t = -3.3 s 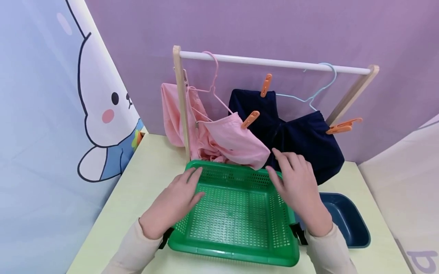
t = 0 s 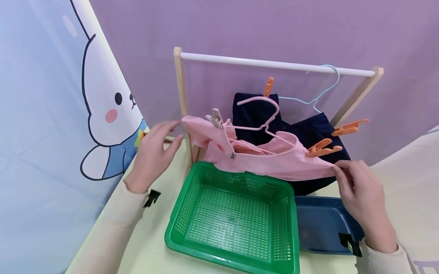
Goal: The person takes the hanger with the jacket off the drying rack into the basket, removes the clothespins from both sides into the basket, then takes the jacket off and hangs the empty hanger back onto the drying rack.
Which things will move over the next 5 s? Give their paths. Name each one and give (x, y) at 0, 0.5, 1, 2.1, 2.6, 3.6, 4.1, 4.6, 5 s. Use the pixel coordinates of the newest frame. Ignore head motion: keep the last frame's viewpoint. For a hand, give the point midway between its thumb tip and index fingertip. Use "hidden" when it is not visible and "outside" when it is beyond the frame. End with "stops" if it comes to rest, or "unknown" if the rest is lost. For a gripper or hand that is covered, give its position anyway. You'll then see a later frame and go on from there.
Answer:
pink jacket: (252, 160) (249, 168) (238, 177) (234, 185) stops
pink hanger: (265, 132) (259, 152) (250, 183) (243, 206) (242, 206) (244, 204) (244, 200) stops
orange clothespin: (322, 148) (317, 165) (305, 191) (289, 219) (289, 217) (286, 214) (298, 206) (317, 203) (320, 206)
white clothespin: (215, 118) (210, 146) (205, 181) (201, 201) (201, 201) (203, 199) (204, 195) stops
left hand: (181, 133) (182, 157) (178, 191) (175, 206) (178, 204) (179, 203) stops
right hand: (334, 167) (331, 185) (321, 211) (304, 235) (302, 227) (294, 216) (307, 210) (320, 208) (323, 209)

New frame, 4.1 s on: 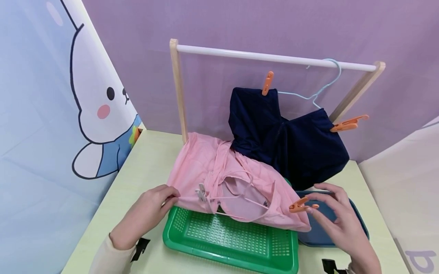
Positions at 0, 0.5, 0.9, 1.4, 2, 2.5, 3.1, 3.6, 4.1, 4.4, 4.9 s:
pink jacket: (233, 183) (233, 183) (233, 183) (233, 183) (232, 184) (229, 172) (230, 171) (230, 170) (230, 175) (232, 183) (232, 183)
pink hanger: (243, 197) (243, 196) (243, 195) (243, 195) (243, 196) (249, 180) (246, 194) (246, 193) (247, 177) (243, 195) (243, 194)
orange clothespin: (300, 205) (318, 200) (320, 203) (312, 207) stops
white clothespin: (202, 193) (202, 191) (202, 190) (202, 191) (202, 191) (202, 192) (199, 190) (198, 192) (224, 204) (273, 204) (327, 202)
right hand: (306, 207) (318, 204) (321, 204) (324, 203) (276, 207) (206, 197) (197, 192) (195, 194) (222, 204) (276, 205) (328, 202)

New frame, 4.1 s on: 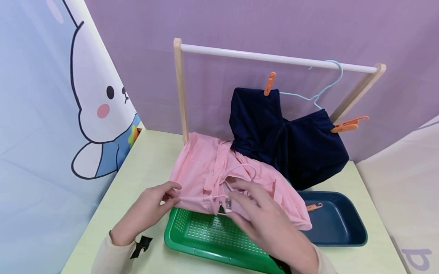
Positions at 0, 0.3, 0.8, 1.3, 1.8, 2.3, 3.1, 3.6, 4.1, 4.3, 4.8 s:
pink jacket: (232, 175) (233, 183) (234, 183) (233, 183) (234, 183) (234, 183) (234, 184) (234, 185) (231, 182) stops
pink hanger: (248, 177) (244, 195) (245, 194) (244, 195) (245, 195) (245, 195) (244, 195) (241, 192) (219, 182) (218, 181) (213, 177)
white clothespin: (228, 204) (278, 205) (332, 200) (321, 224) stops
left hand: (179, 196) (179, 196) (178, 196) (178, 196) (178, 196) (183, 199) (212, 191) (207, 186) (186, 182) (184, 181) (179, 177)
right hand: (226, 204) (279, 205) (328, 201) (332, 201) (314, 208) (285, 218) (283, 216) (278, 211) (288, 212) (293, 212) (302, 215)

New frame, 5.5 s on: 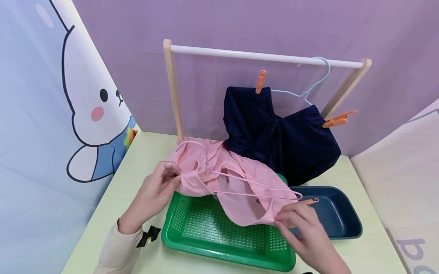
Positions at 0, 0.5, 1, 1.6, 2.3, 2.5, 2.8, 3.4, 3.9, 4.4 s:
pink hanger: (214, 174) (223, 176) (235, 182) (264, 187) (311, 189) (322, 186) (315, 177) (279, 137) (250, 95) (220, 89)
left hand: (177, 176) (184, 178) (196, 182) (222, 186) (209, 189) (191, 190) (171, 196) (168, 211) stops
right hand: (276, 225) (248, 229) (254, 202) (267, 190) (319, 191) (330, 190) (324, 182) (283, 141) (254, 99) (223, 91)

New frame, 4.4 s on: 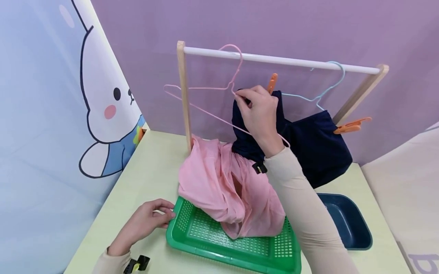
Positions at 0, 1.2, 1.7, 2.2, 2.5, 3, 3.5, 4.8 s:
right hand: (233, 93) (282, 154) (270, 170) (260, 171) (262, 170) (269, 180) (267, 196) (272, 184)

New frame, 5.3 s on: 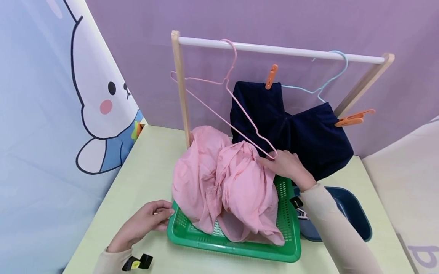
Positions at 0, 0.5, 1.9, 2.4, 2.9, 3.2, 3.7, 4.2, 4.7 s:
pink jacket: (226, 187) (226, 187) (222, 187) (223, 188) (221, 190) (219, 189) (218, 190) (218, 191) (228, 192)
right hand: (263, 163) (257, 162) (249, 229) (241, 231) (241, 182) (223, 156) (221, 145) (252, 190) (272, 223)

